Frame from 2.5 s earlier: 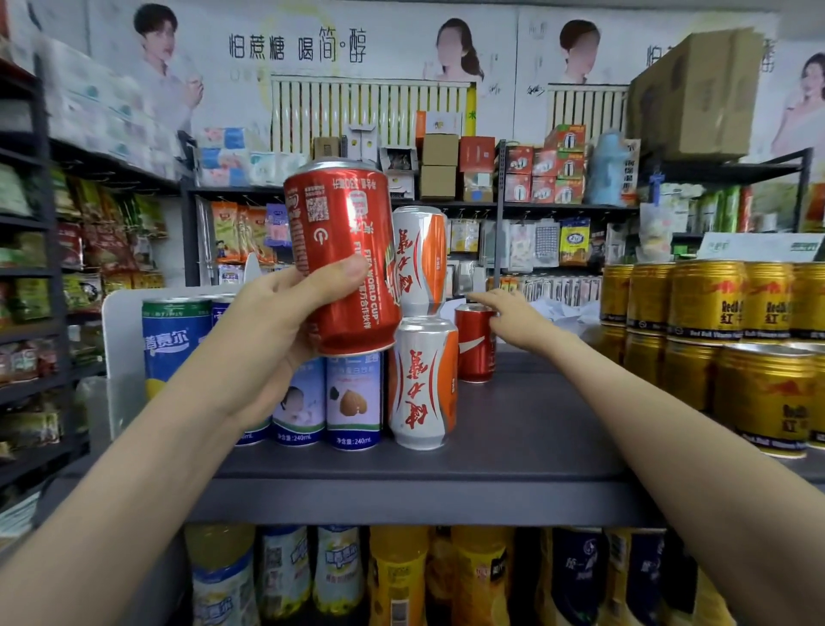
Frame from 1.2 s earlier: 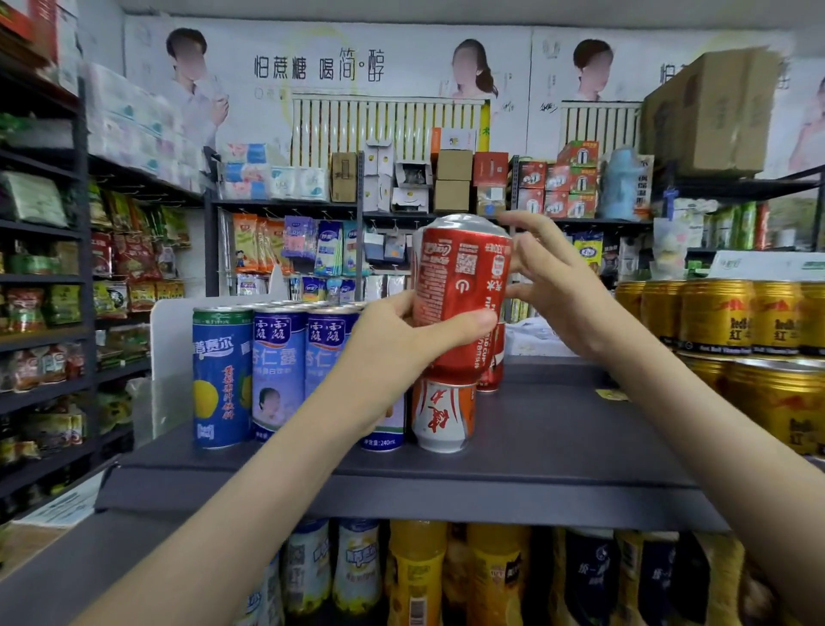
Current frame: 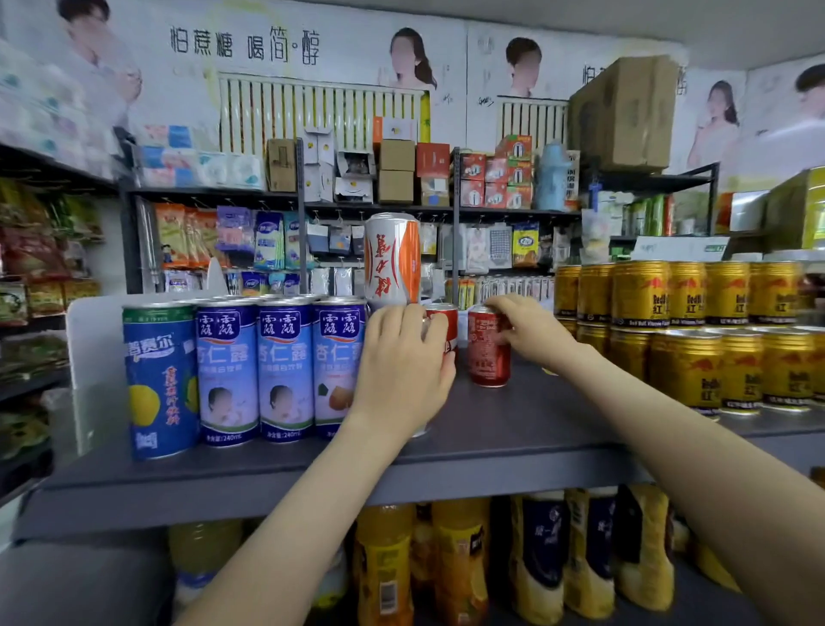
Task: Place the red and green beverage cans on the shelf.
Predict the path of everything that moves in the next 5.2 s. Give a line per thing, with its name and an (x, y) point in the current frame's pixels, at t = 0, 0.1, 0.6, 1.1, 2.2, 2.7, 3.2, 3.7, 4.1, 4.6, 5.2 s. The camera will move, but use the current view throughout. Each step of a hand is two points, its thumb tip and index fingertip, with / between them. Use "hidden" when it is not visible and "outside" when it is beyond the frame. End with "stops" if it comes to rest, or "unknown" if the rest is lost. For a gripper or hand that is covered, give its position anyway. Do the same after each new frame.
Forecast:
left hand: (441, 354)/(429, 333) (443, 350)/(429, 333) (449, 365)/(441, 334) (463, 366)/(463, 334) unknown
right hand: (497, 335)/(484, 299) (497, 333)/(481, 299) (489, 344)/(474, 295) (508, 351)/(494, 306) unknown

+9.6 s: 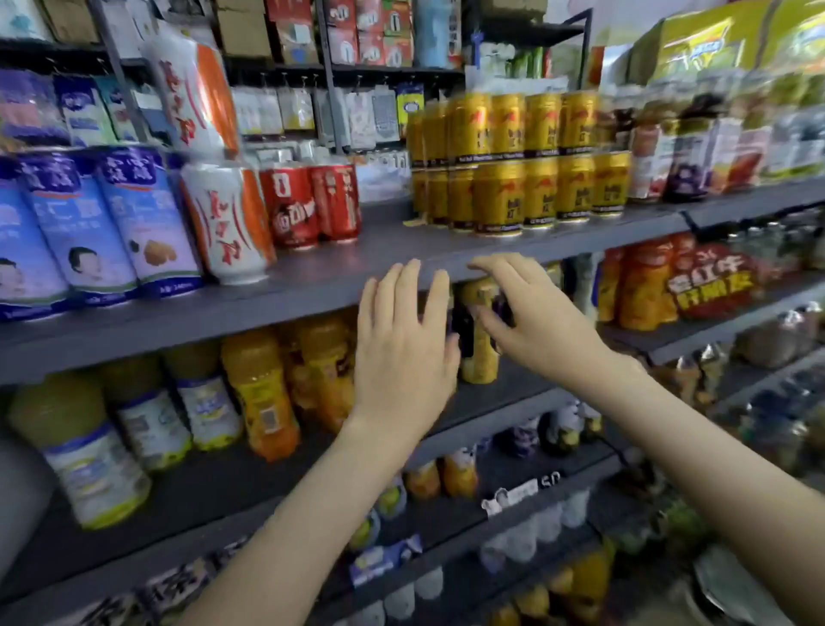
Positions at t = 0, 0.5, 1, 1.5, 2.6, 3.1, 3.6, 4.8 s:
red cola can: hidden outside outside outside outside outside outside (303, 214)
green soda can: hidden outside outside outside outside outside outside (391, 196)
left hand: (447, 334)/(433, 277) outside outside outside outside outside outside (338, 214)/(316, 191)
right hand: (475, 306)/(469, 258) outside outside outside outside outside outside (375, 185)/(401, 154)

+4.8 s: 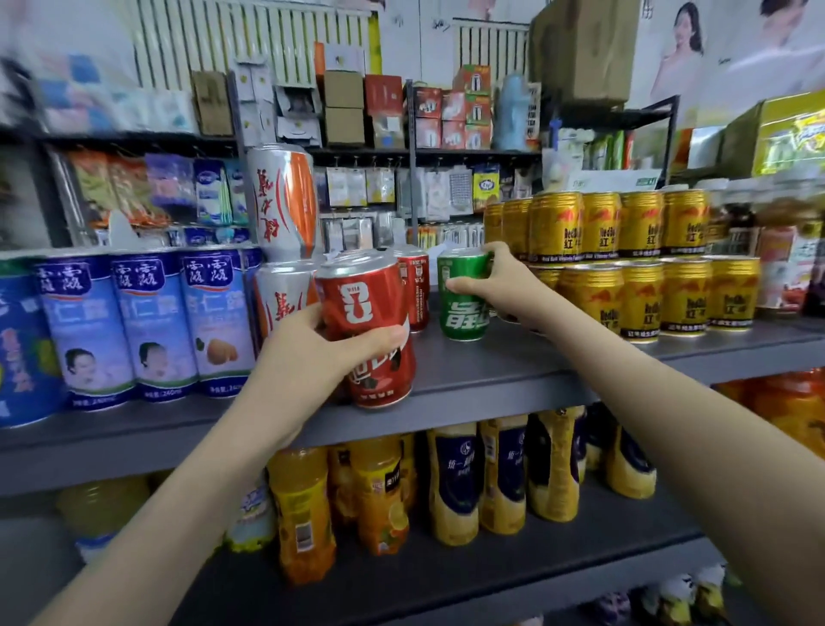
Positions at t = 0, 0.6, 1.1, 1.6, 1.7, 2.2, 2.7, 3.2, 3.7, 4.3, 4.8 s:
red cola can: (367, 329) (397, 310) (409, 319) (421, 311) (417, 309) (370, 307) (359, 305) (361, 294) stops
green soda can: (464, 294) (455, 282) stops
left hand: (405, 336)/(384, 303) (454, 309)/(404, 279) (451, 316)/(412, 293) (397, 303)/(376, 245) (339, 291)/(324, 238) (314, 311)/(285, 268) (313, 319)/(287, 258) (361, 388)/(344, 323) outside outside outside
right hand: (447, 281)/(478, 249) (470, 276)/(450, 244) (428, 227)/(431, 181) (417, 300)/(407, 248) (413, 312)/(402, 248) (357, 333)/(358, 247) (350, 340)/(353, 241) (419, 365)/(429, 302) outside outside outside

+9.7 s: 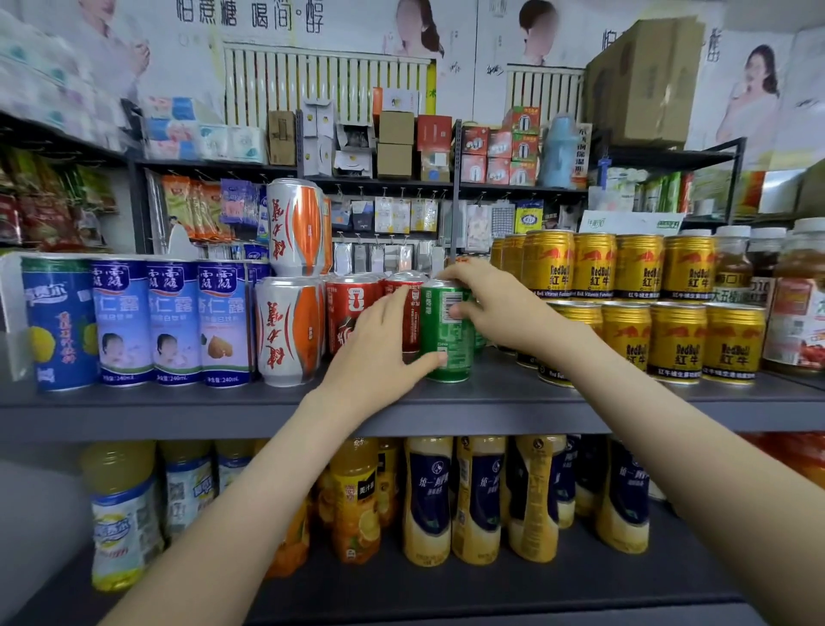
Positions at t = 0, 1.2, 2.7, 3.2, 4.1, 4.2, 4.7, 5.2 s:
green soda can: (447, 330) (459, 319) hidden hidden hidden hidden (475, 328) (475, 328)
green soda can: hidden hidden outside outside outside outside outside (669, 537)
white and orange can: hidden hidden outside outside outside outside outside (576, 568)
left hand: (447, 351)/(410, 278) (381, 336)/(349, 290) outside outside outside outside outside (648, 560)/(593, 503)
right hand: (448, 306)/(434, 269) (471, 338)/(464, 265) unknown

